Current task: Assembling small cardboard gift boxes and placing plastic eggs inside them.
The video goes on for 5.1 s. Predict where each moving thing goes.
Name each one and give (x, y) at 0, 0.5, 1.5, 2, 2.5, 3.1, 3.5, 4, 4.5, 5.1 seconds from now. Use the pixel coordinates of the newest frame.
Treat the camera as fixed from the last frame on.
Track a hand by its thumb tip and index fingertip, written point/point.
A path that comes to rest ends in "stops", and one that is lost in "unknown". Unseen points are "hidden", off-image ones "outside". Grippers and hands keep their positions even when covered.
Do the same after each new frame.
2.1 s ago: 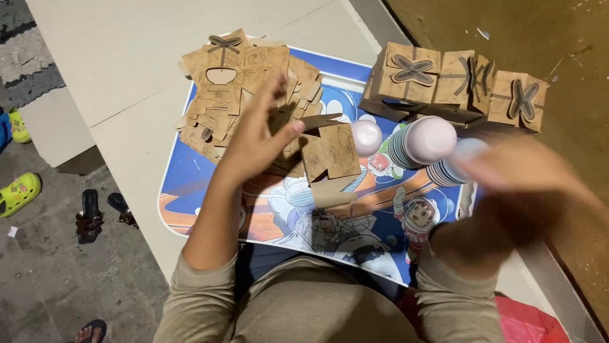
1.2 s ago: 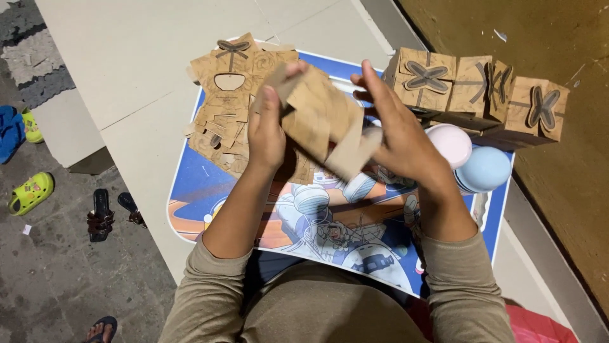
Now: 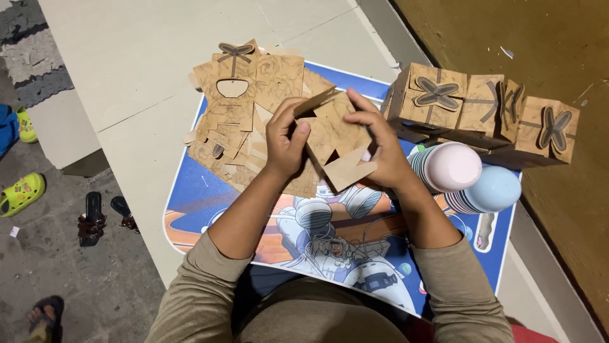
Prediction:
brown cardboard gift box: (335, 139) (343, 121) (332, 117) (333, 117) (333, 118) (331, 116) (335, 121) stops
left hand: (306, 121)/(315, 103) (316, 141)/(310, 96) (333, 149)/(285, 88) (341, 146)/(309, 86) (340, 146)/(312, 84) (335, 143)/(306, 81) (308, 153)/(314, 88) (293, 148)/(320, 122) (319, 155)/(324, 122) (319, 165)/(320, 119)
right hand: (336, 170)/(346, 118) (363, 130)/(378, 86) (373, 133)/(378, 92) (360, 128)/(355, 114) (352, 133)/(347, 122) (338, 140)/(340, 123) (333, 153)/(358, 105) (337, 147)/(352, 115) (334, 148)/(354, 114) (340, 156)/(360, 111)

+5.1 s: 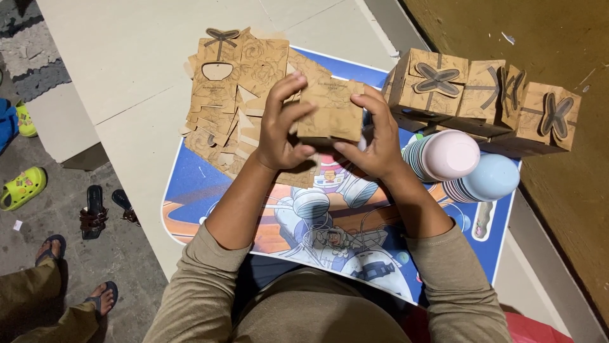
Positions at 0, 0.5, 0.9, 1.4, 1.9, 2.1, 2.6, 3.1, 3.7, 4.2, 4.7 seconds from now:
brown cardboard gift box: (330, 111) (327, 123) (328, 131) (333, 116) (331, 127) (328, 128) (309, 105) (338, 131) (329, 132) (329, 146) (324, 137)
pale pink cup (egg half): hidden hidden hidden hidden hidden hidden hidden (386, 189) (346, 132) (342, 127) (340, 123)
left hand: (316, 154)/(316, 107) (285, 129)/(305, 90) (293, 112)/(322, 97) (296, 102)/(296, 60) (297, 139)/(301, 62) (309, 126)/(309, 68) (262, 85)/(289, 73) (306, 99)/(325, 95) (304, 100)/(315, 113) (317, 108)/(334, 117) (306, 120)/(329, 89)
right hand: (337, 145)/(357, 99) (388, 119)/(352, 86) (361, 115)/(360, 138) (330, 153)/(370, 74) (325, 150)/(359, 78) (324, 146)/(362, 79) (365, 161)/(362, 144) (398, 209)/(368, 165) (346, 148)/(349, 125) (331, 155)/(313, 132) (313, 158)/(300, 133)

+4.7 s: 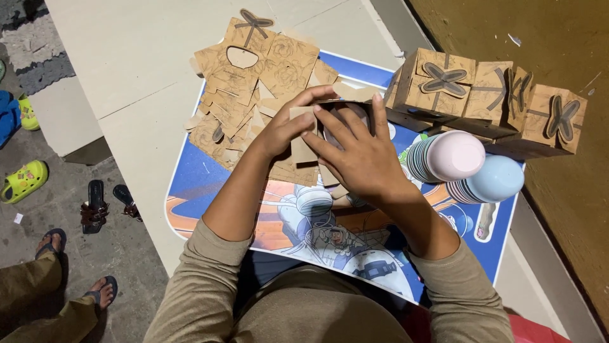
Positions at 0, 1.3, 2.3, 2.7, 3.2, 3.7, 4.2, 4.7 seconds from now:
brown cardboard gift box: (328, 135) (335, 137) (333, 131) (334, 138) (326, 114) (319, 111) (313, 122) (314, 136)
pale pink cup (egg half): (344, 122) (335, 133) (338, 124) (331, 134) (330, 114) (325, 112) (309, 126) hidden
left hand: (311, 118)/(334, 88) (316, 115)/(339, 96) (312, 119)/(334, 100) (311, 117)/(338, 101) (296, 100)/(319, 77) (247, 82)/(305, 64) (283, 102)/(313, 83) (318, 105)/(328, 93)
right hand: (317, 156)/(304, 131) (342, 138)/(336, 131) (339, 142)/(347, 100) (334, 142)/(341, 125) (382, 116)/(367, 102) (336, 131)/(357, 90) (319, 151)/(334, 117) (312, 159)/(323, 137)

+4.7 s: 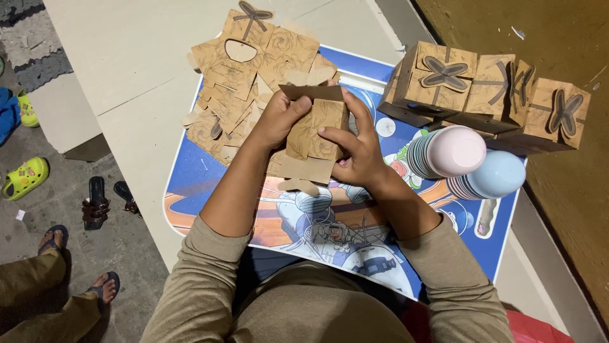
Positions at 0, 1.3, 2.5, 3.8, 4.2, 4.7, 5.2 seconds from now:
brown cardboard gift box: (313, 131) (330, 108) (338, 120) (336, 116) (339, 117) stops
left hand: (317, 100)/(327, 87) (318, 105)/(314, 72) (334, 127)/(334, 124) (330, 120)/(337, 116) (327, 118)/(337, 121) (329, 122)/(341, 124) (324, 117)/(334, 116)
right hand: (311, 155)/(321, 132) (344, 172)/(371, 100) (340, 125)/(345, 109) (353, 136)/(341, 125) (344, 129)/(353, 111) (353, 110)/(355, 116) (353, 118)/(362, 125)

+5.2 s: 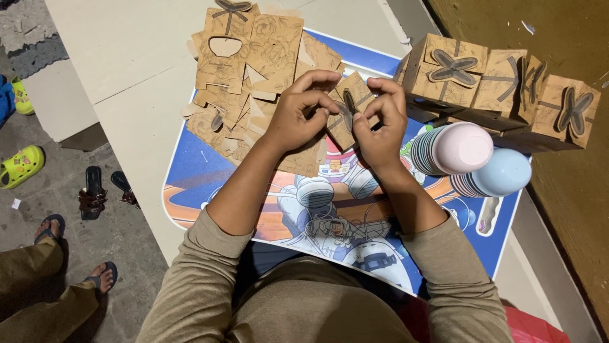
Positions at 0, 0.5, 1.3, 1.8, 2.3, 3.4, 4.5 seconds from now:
brown cardboard gift box: (349, 111) (338, 120) (351, 107) (340, 106) (340, 124) (337, 106) (347, 96)
left hand: (328, 110)/(340, 110) (332, 115)/(337, 83) (322, 112)/(329, 65) (320, 98)/(325, 62) (338, 112)/(341, 92) (298, 82)/(330, 63) (330, 112)/(324, 77)
right hand: (358, 112)/(368, 119) (358, 128)/(346, 128) (372, 121)/(388, 87) (379, 130)/(384, 78) (363, 109)/(351, 100) (337, 139)/(360, 87) (395, 124)/(393, 64)

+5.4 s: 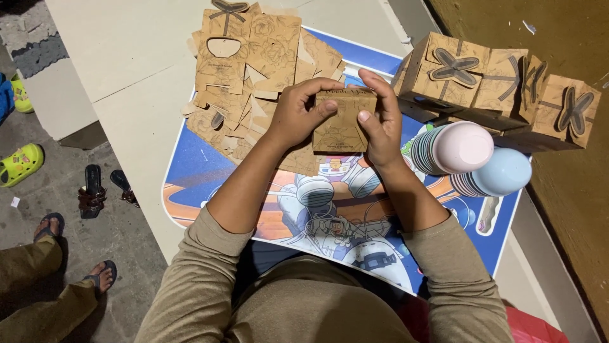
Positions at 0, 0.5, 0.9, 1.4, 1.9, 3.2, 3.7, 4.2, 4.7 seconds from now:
brown cardboard gift box: (343, 120) (340, 122) (325, 83) (357, 88) (336, 86) (355, 93) (337, 83) (335, 84) (343, 88)
left hand: (338, 102)/(344, 87) (340, 102)/(345, 89) (311, 114)/(297, 68) (360, 137)/(356, 113) (319, 112)/(315, 45) (326, 112)/(343, 81) (335, 96)/(327, 65) (336, 99)/(326, 67) (343, 105)/(329, 64)
right hand: (361, 113)/(365, 77) (357, 112)/(352, 97) (380, 114)/(387, 67) (374, 115)/(384, 62) (373, 123)/(398, 66) (330, 138)/(388, 78) (312, 138)/(322, 108) (318, 139)/(336, 101) (324, 132)/(363, 96)

